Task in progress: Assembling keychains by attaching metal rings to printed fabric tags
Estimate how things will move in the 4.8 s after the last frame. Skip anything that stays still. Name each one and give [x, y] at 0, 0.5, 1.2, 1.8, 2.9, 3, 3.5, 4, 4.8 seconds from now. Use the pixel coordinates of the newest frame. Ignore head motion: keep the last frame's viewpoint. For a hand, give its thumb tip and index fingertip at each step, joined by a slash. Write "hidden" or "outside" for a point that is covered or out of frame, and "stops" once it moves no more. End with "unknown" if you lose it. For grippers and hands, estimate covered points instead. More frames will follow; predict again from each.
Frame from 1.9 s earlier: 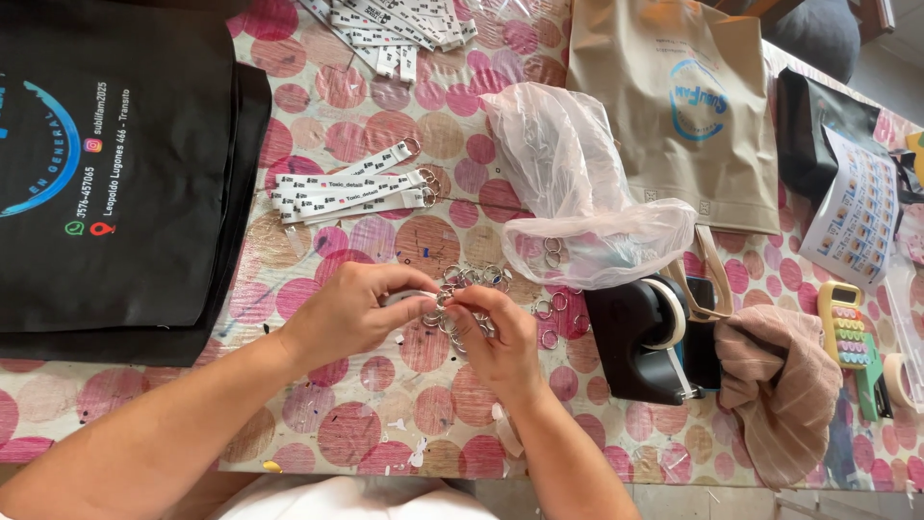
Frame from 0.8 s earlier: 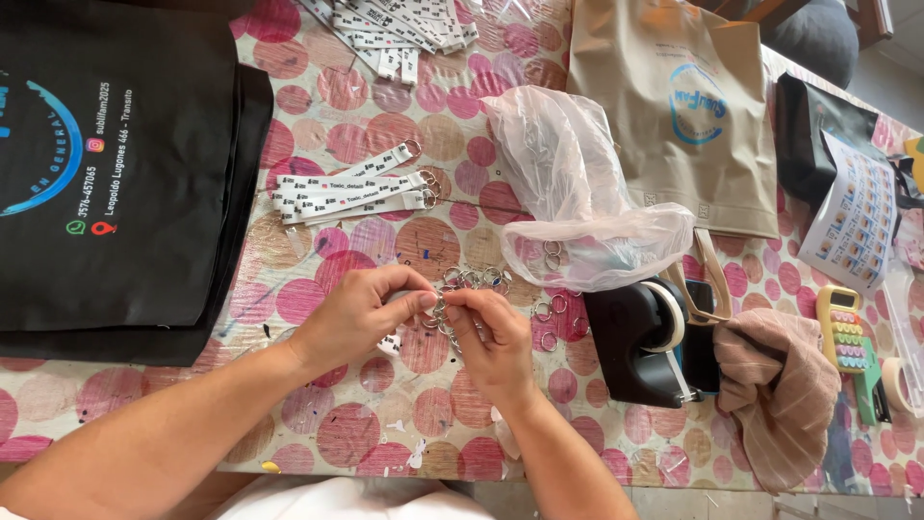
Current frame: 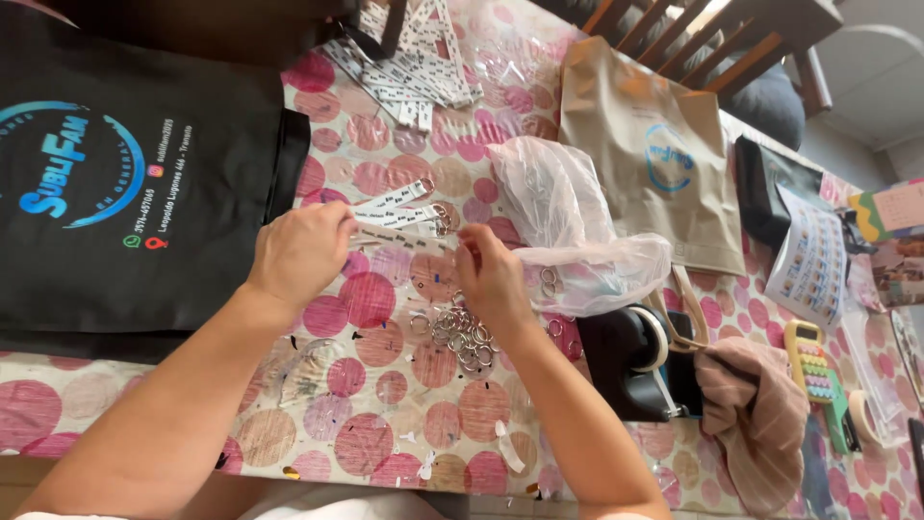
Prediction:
white printed fabric tag: [400, 238] [376, 233] stops
metal key ring: [461, 248] [440, 230] stops
white printed fabric tag: [423, 114] [414, 108] [417, 280] [421, 276] [439, 285] [443, 290] [446, 285] [454, 292] [446, 305]
metal key ring: hidden hidden hidden [428, 304] [447, 304] [447, 308] [444, 316] stops
left hand: [352, 226]/[344, 229] [350, 228]/[338, 199] [422, 283]/[427, 277] [408, 281]/[424, 273] [434, 306]/[442, 302] [435, 313]/[443, 306] [439, 310]/[447, 306] [438, 311]/[448, 314] [424, 307]/[437, 313]
right hand: [461, 249]/[460, 234] [425, 152]/[412, 128] [435, 315]/[435, 298] [420, 318]/[426, 312] [450, 311]/[452, 302] [454, 308]/[455, 301] [453, 325]/[449, 318] [457, 324]/[454, 320] [452, 329]/[445, 323]

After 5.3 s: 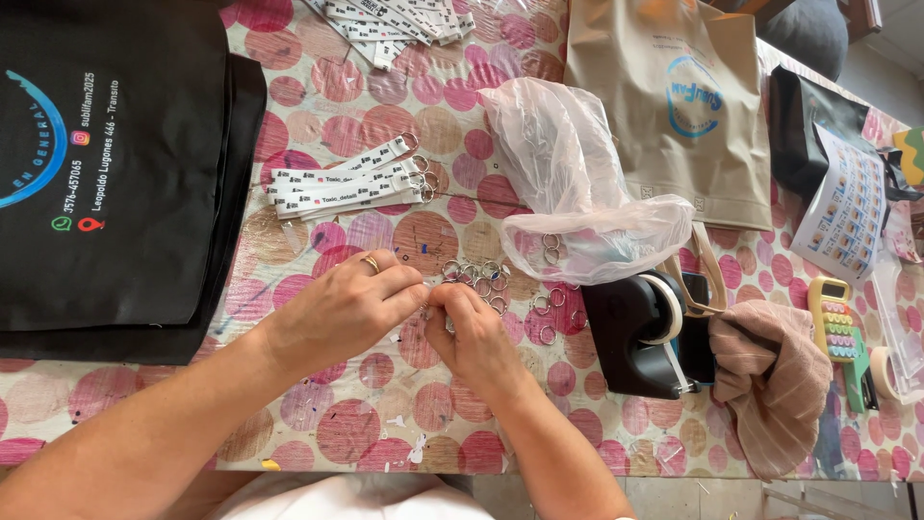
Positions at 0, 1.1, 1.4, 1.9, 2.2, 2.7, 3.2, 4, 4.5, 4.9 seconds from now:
white printed fabric tag: [426, 292] [400, 286] [405, 287] [404, 294] [403, 292] [406, 289] [403, 287] [406, 288] [401, 288] [413, 289]
left hand: [410, 292]/[419, 298] [423, 291]/[430, 270] [427, 298]/[435, 279] [420, 302]/[436, 289] [424, 300]/[435, 287] [425, 296]/[431, 275] [428, 293]/[433, 267] [425, 295]/[430, 274] [424, 293]/[433, 271] [425, 297]/[435, 291]
right hand: [437, 306]/[427, 302] [442, 301]/[448, 291] [449, 294]/[448, 288] [445, 296]/[438, 291] [441, 297]/[436, 293] [441, 300]/[430, 299] [451, 293]/[446, 285] [444, 293]/[438, 290] [444, 291]/[442, 285] [448, 292]/[446, 288]

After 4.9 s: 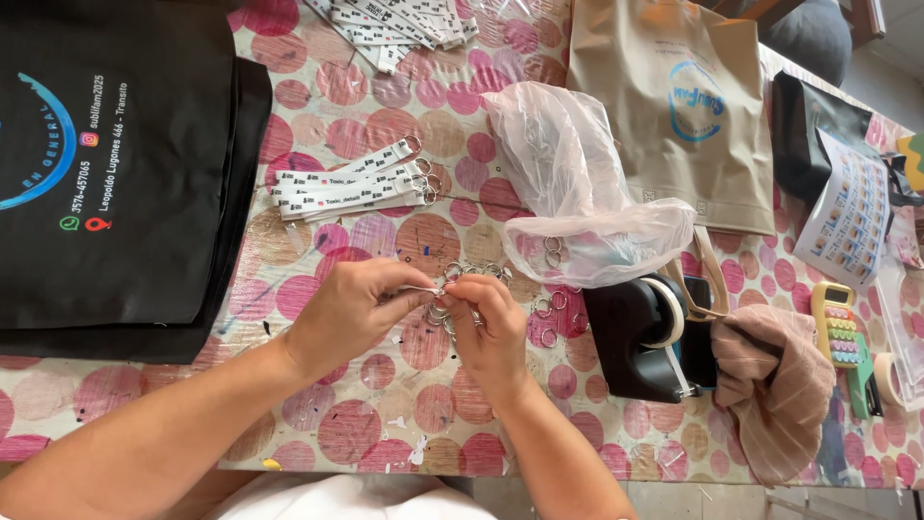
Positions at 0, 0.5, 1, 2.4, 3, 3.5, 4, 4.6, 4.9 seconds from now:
white printed fabric tag: [416, 289] [417, 290] [427, 296] [413, 313] [406, 310] [417, 297] [425, 301] stops
metal key ring: [440, 292] [441, 294] [438, 304] [426, 311] [423, 315] [438, 298] [439, 304] stops
left hand: [427, 297]/[438, 291] [422, 289]/[433, 288] [424, 293]/[439, 301] [409, 313]/[406, 313] [410, 318]/[409, 312] [424, 304]/[431, 301] [425, 303]/[431, 309] stops
right hand: [450, 292]/[449, 288] [451, 305]/[447, 298] [441, 312]/[439, 316] [433, 322]/[430, 318] [428, 322]/[423, 315] [449, 295]/[452, 285] [449, 298]/[445, 291] [451, 302]/[447, 296] [450, 307]/[446, 302]

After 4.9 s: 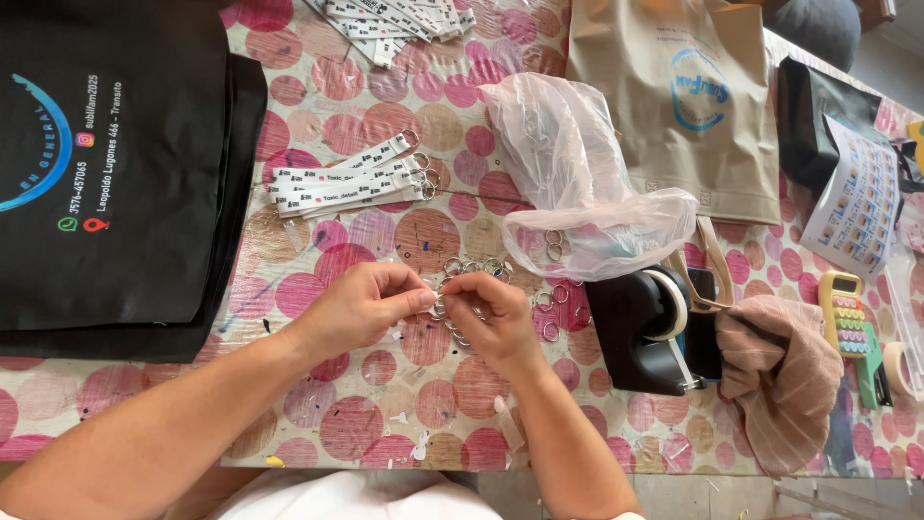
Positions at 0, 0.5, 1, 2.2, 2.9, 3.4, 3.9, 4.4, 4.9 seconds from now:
metal key ring: [439, 302] [442, 302] [439, 307] [444, 286] [444, 284] [445, 286] [446, 284] [445, 288] [439, 290]
left hand: [426, 300]/[429, 306] [434, 311]/[437, 317] [431, 310]/[433, 318] [424, 291]/[435, 284] stops
right hand: [448, 301]/[444, 295] [451, 297]/[448, 290] [446, 306]/[444, 299] [450, 294]/[461, 276] [451, 298]/[460, 285] [453, 292]/[451, 286] [456, 291]/[462, 284] [453, 292]/[451, 290] [452, 296]/[442, 292]

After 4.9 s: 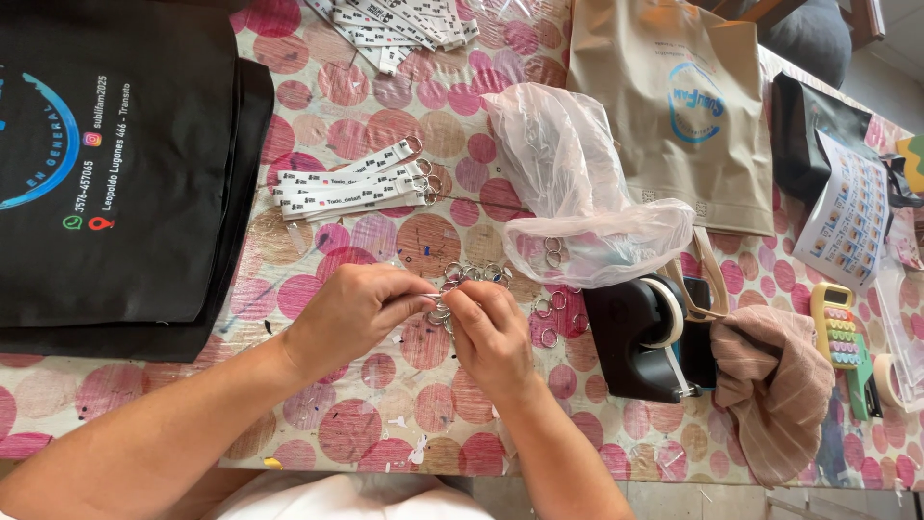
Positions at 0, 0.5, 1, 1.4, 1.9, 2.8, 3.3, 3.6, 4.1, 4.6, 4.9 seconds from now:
white printed fabric tag: [426, 296] [420, 289] [421, 291] [410, 226] [365, 187] [346, 200] stops
metal key ring: [443, 296] [441, 291] [444, 294] [463, 230] [416, 182] stops
white printed fabric tag: hidden hidden [386, 56] [386, 56] [364, 48] [421, 302] [433, 276] [425, 268] [433, 273] [439, 280] [442, 277]
metal key ring: hidden hidden hidden hidden hidden hidden [469, 272] [438, 305] stops
left hand: [427, 298]/[438, 296] [424, 296]/[431, 299] [430, 293]/[437, 294] [366, 223]/[362, 222] [332, 202]/[327, 173] [424, 304]/[435, 296] [421, 285]/[433, 284] [418, 288]/[441, 263] [423, 305]/[430, 304] [426, 312]/[427, 313] [427, 310]/[429, 313]
right hand: [456, 302]/[446, 298] [453, 295]/[454, 287] [468, 292]/[454, 283] [471, 226]/[461, 214] [373, 129]/[368, 92] [464, 307]/[464, 291] [478, 285]/[468, 275] [444, 310]/[445, 299] [443, 313]/[438, 305] [442, 326]/[436, 322] [452, 317]/[449, 315]

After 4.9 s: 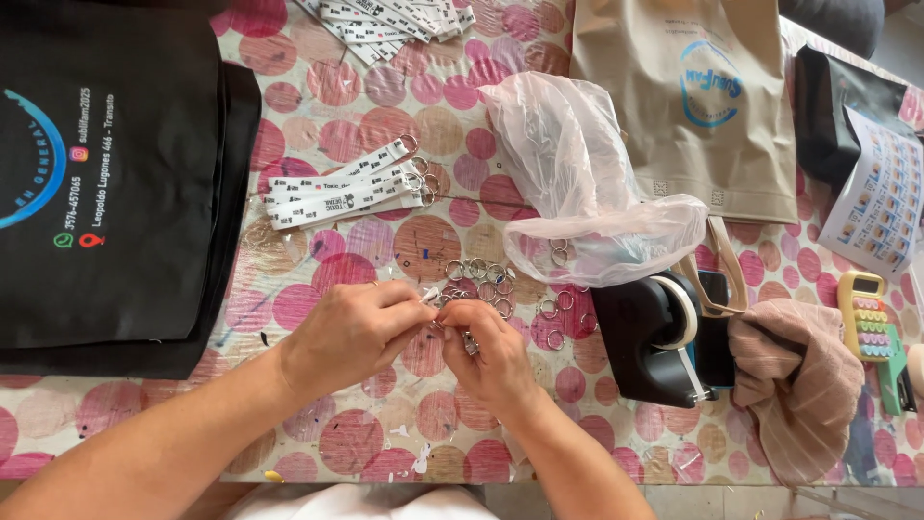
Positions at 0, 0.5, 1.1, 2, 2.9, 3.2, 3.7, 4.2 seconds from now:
white printed fabric tag: [429, 295] [412, 302] [419, 306] [412, 308] stops
left hand: [424, 319]/[426, 322] [416, 306]/[430, 282] [409, 310]/[416, 309] [427, 306]/[429, 305] [423, 307]/[435, 315] stops
right hand: [450, 326]/[447, 324] [455, 326]/[450, 320] [445, 326]/[435, 319] [453, 318]/[457, 296] [452, 312]/[446, 303] [459, 309]/[453, 302] [447, 313]/[441, 308] [454, 311]/[451, 301]

